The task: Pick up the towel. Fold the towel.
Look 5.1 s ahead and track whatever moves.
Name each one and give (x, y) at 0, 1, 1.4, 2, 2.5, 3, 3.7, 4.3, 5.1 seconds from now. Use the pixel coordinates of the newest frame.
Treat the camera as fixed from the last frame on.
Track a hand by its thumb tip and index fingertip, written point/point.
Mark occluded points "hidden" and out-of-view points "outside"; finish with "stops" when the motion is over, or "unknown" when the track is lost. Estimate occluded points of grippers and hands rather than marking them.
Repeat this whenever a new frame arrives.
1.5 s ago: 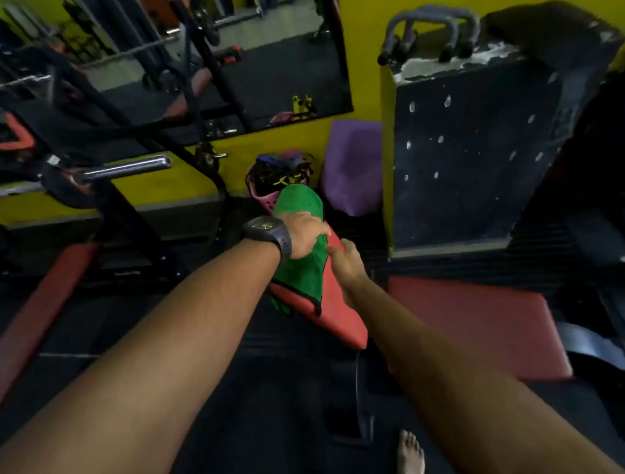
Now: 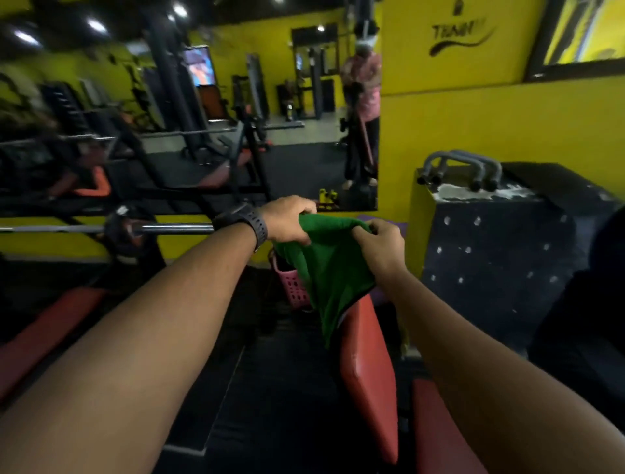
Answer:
green and dark grey towel: (332, 264) outside outside outside outside outside outside outside outside
left hand: (311, 243)/(308, 228) outside outside outside outside outside outside outside outside
right hand: (354, 229)/(357, 241) outside outside outside outside outside outside outside outside

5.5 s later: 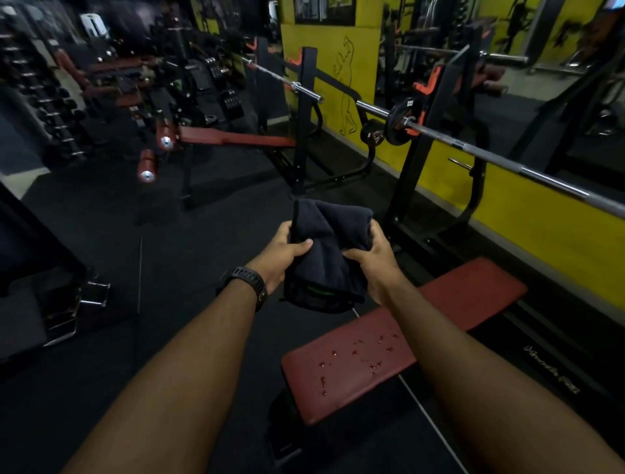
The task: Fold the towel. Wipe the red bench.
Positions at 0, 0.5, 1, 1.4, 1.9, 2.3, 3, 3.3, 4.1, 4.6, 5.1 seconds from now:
green and dark grey towel: (328, 254) (331, 260) (332, 289) (327, 329) (299, 369) (301, 365) (305, 365) (322, 364) (306, 369) (297, 358) (307, 360)
left hand: (313, 242)/(307, 223) (305, 229)/(320, 237) (322, 271)/(325, 250) (313, 307)/(313, 309) (290, 368)/(278, 352) (294, 373)/(288, 351) (303, 397)/(287, 353) (303, 402)/(287, 352) (302, 399)/(286, 354) (304, 397)/(283, 355) (298, 372)/(281, 357)
right hand: (342, 253)/(346, 222) (350, 256)/(351, 251) (331, 276)/(338, 276) (325, 324)/(331, 313) (296, 364)/(304, 356) (294, 370)/(298, 356) (291, 383)/(298, 356) (313, 378)/(319, 357) (293, 389)/(298, 359) (287, 370)/(286, 349) (297, 374)/(298, 354)

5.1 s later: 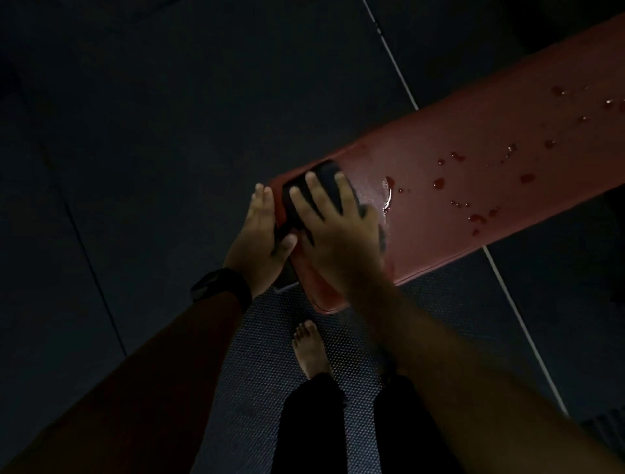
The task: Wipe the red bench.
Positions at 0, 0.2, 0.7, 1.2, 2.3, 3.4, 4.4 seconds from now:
green and dark grey towel: (324, 200) (394, 198) (395, 224) (388, 202) (352, 245) (374, 220) (372, 171)
left hand: (302, 231)/(263, 189) (298, 230)/(264, 191) (293, 221)/(264, 188) (286, 219)/(264, 189) (292, 221)/(268, 192) (325, 190)/(303, 159) (325, 189)/(303, 163)
right hand: (301, 230)/(301, 188) (365, 221)/(387, 176) (363, 245)/(385, 207) (362, 225)/(378, 181) (318, 265)/(340, 227) (341, 245)/(352, 205) (344, 197)/(340, 162)

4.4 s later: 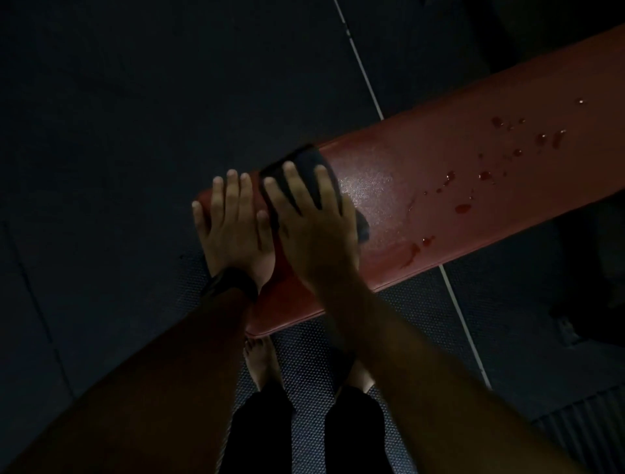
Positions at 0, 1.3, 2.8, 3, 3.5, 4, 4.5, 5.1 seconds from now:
green and dark grey towel: (308, 191) (413, 191) (372, 147) (440, 154) (432, 128) (441, 144) (450, 169) (489, 184)
left hand: (258, 207)/(238, 176) (259, 210)/(240, 176) (318, 201)/(302, 164) (318, 202)/(301, 166) (318, 203)/(301, 165) (316, 202)/(294, 163) (327, 197)/(301, 161) (351, 175)/(331, 139)
right hand: (277, 217)/(274, 179) (380, 215)/(404, 174) (358, 177)/(347, 137) (405, 178)/(431, 134) (403, 158)/(424, 109) (412, 173)/(432, 128) (423, 196)/(443, 154) (448, 206)/(479, 168)

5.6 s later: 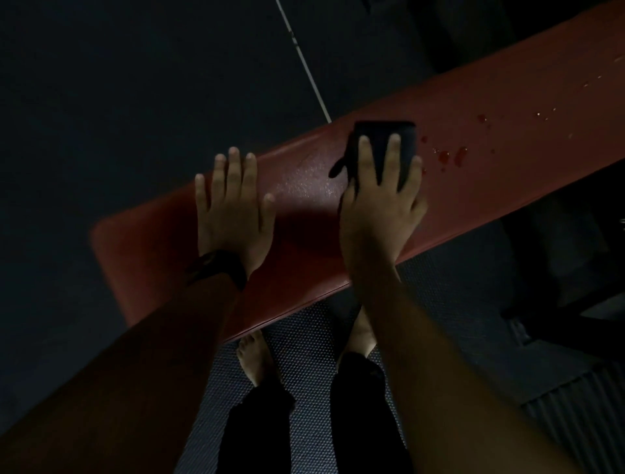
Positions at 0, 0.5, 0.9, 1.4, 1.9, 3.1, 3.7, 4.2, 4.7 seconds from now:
green and dark grey towel: (381, 156) (388, 132) (346, 117) (329, 161) (341, 176) (457, 133) (460, 111) (438, 99) (467, 125)
left hand: (265, 192)/(242, 155) (267, 197)/(245, 158) (268, 199)/(246, 157) (268, 197)/(248, 157) (297, 191)/(276, 153) (336, 163)/(318, 126) (342, 163)/(319, 127) (344, 165)/(319, 127) (350, 169)/(319, 129)
right hand: (353, 184)/(372, 140) (363, 161)/(380, 115) (338, 154)/(328, 109) (333, 198)/(313, 162) (339, 215)/(322, 178) (428, 163)/(450, 117) (428, 142)/(451, 94) (412, 132)/(425, 81) (437, 158)/(459, 107)

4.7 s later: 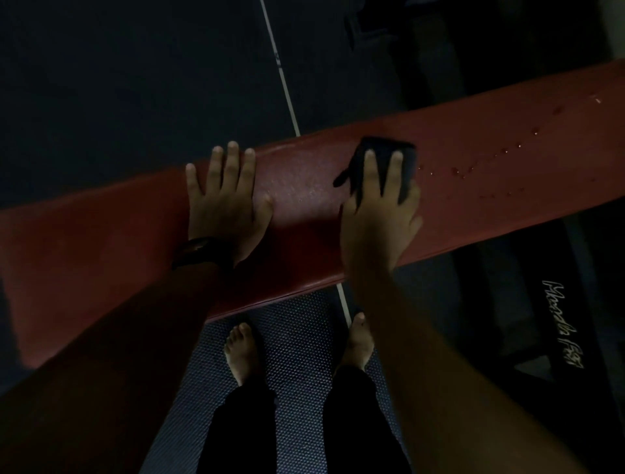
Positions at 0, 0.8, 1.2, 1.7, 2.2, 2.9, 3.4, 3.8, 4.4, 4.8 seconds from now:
green and dark grey towel: (382, 171) (326, 197) (333, 233) (361, 213) (383, 173) (347, 161) (357, 184) (407, 213) (396, 211) (465, 191)
left hand: (266, 195)/(244, 152) (280, 206)/(259, 160) (286, 204)/(260, 163) (291, 203)/(269, 162) (300, 200)/(274, 160) (311, 185)/(284, 150) (317, 190)/(295, 155) (334, 200)/(307, 165) (348, 189)/(327, 155) (348, 188)/(330, 153)
right hand: (353, 197)/(375, 154) (320, 229)/(308, 193) (305, 261)/(314, 222) (334, 242)/(339, 203) (354, 198)/(368, 160) (339, 195)/(324, 162) (344, 222)/(330, 185) (372, 237)/(389, 199) (371, 241)/(378, 201) (430, 212)/(455, 178)

